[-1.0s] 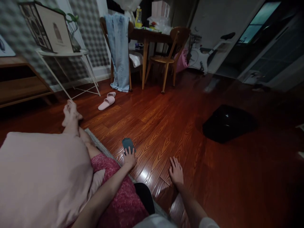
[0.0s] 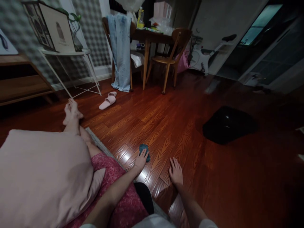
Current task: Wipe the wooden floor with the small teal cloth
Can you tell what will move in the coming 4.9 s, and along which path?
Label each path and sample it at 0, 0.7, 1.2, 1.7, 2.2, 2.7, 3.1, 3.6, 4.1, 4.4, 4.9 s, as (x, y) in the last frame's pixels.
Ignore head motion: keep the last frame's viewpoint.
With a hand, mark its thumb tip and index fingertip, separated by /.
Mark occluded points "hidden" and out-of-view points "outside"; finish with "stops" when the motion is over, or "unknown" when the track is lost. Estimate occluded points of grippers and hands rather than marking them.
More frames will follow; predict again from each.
small teal cloth: (144, 153) (140, 152) (137, 152) (140, 151) (151, 160) (141, 151) (149, 159) (140, 151) (148, 156) (140, 150) (151, 160)
left hand: (145, 160)/(148, 152) (140, 158)/(145, 150) (141, 159)/(144, 153) (142, 159)/(145, 150) (149, 171)/(156, 164) (141, 160)/(146, 152) (149, 170)/(155, 163) (142, 161)/(146, 152) (147, 168)/(153, 159) (142, 160)/(146, 150) (155, 177)/(157, 164)

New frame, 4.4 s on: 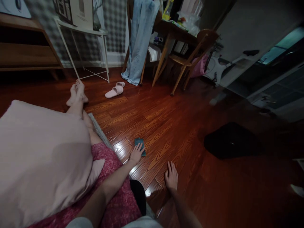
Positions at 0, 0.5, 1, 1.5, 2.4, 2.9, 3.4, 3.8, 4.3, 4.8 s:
small teal cloth: (140, 146) (149, 159) (140, 146) (151, 160) (145, 153) stops
left hand: (140, 157)/(145, 148) (150, 176)/(154, 164) (144, 155)/(146, 146) (151, 173)/(155, 165) (146, 161)/(148, 152) (147, 167)/(151, 158) (146, 165)/(150, 157) (147, 164)/(151, 156) (141, 161)/(143, 150) (141, 162)/(143, 151)
right hand: (167, 171)/(168, 162) (167, 171)/(168, 161) (167, 171)/(168, 161) (167, 171)/(167, 162) (168, 172)/(167, 162) (168, 172)/(167, 162) (168, 172)/(167, 162) (167, 170)/(168, 161) (162, 164)/(165, 157) (141, 161)/(144, 151)

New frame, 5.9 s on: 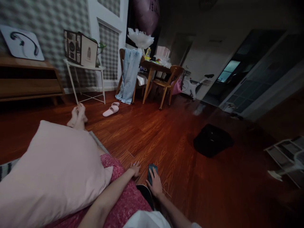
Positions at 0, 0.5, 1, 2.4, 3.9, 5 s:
small teal cloth: (152, 173) (153, 172) (155, 168) (166, 177) (160, 167) (171, 172)
right hand: (146, 179)/(149, 169) (148, 178)/(148, 168) (150, 171)/(153, 163) (157, 176)/(161, 171) (155, 171)/(157, 164) (164, 172)/(168, 167)

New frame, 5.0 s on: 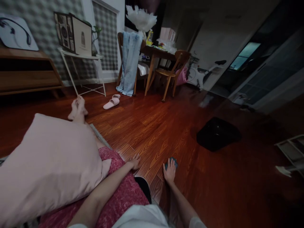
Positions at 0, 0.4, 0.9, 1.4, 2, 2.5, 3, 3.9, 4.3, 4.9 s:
small teal cloth: (171, 164) (162, 174) (164, 161) (159, 175) (178, 172) (152, 169) (182, 169) (152, 164) (188, 180) (154, 166)
right hand: (164, 164)/(168, 159) (153, 175)/(159, 168) (157, 163)/(160, 157) (150, 177)/(154, 169) (171, 171)/(174, 166) (144, 173)/(147, 164) (175, 169)/(179, 164) (146, 168)/(148, 159) (180, 177)/(186, 173) (146, 169)/(151, 161)

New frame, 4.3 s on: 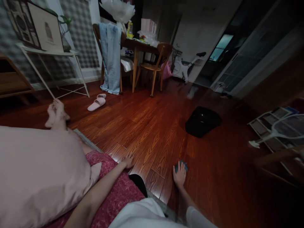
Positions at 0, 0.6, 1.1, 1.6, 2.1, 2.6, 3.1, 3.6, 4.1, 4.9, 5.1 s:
small teal cloth: (181, 167) (148, 161) (165, 157) (170, 168) (156, 173) (171, 164) (153, 174) (166, 161) (160, 170) (150, 165) (157, 169)
right hand: (174, 166)/(178, 161) (141, 165)/(145, 157) (159, 160)/(160, 153) (162, 168)/(167, 163) (153, 182)/(151, 171) (164, 162)/(169, 158) (149, 183)/(148, 172) (159, 160)/(164, 155) (157, 177)/(156, 168) (144, 170)/(145, 161) (155, 177)/(153, 167)

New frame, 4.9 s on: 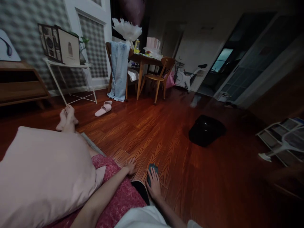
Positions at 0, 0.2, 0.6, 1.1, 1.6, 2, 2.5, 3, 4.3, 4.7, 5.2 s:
small teal cloth: (152, 173) (160, 178) (180, 178) (152, 177) (175, 175) (150, 173) (176, 174) (148, 177) (197, 203) (179, 179) (207, 209)
left hand: (137, 173)/(137, 162) (137, 173)/(136, 162) (136, 173)/(136, 162) (137, 173)/(137, 162) (137, 173)/(136, 162) (136, 173)/(136, 162) (136, 173)/(136, 162) (136, 173)/(136, 162) (133, 170)/(135, 162) (137, 174)/(144, 168) (136, 175)/(144, 169)
right hand: (147, 179)/(147, 169) (157, 186)/(156, 176) (172, 174)/(178, 170) (148, 186)/(147, 175) (167, 173)/(173, 168) (144, 181)/(145, 169) (168, 173)/(174, 168) (145, 186)/(144, 175) (187, 201)/(190, 193) (171, 179)/(176, 174) (196, 207)/(201, 199)

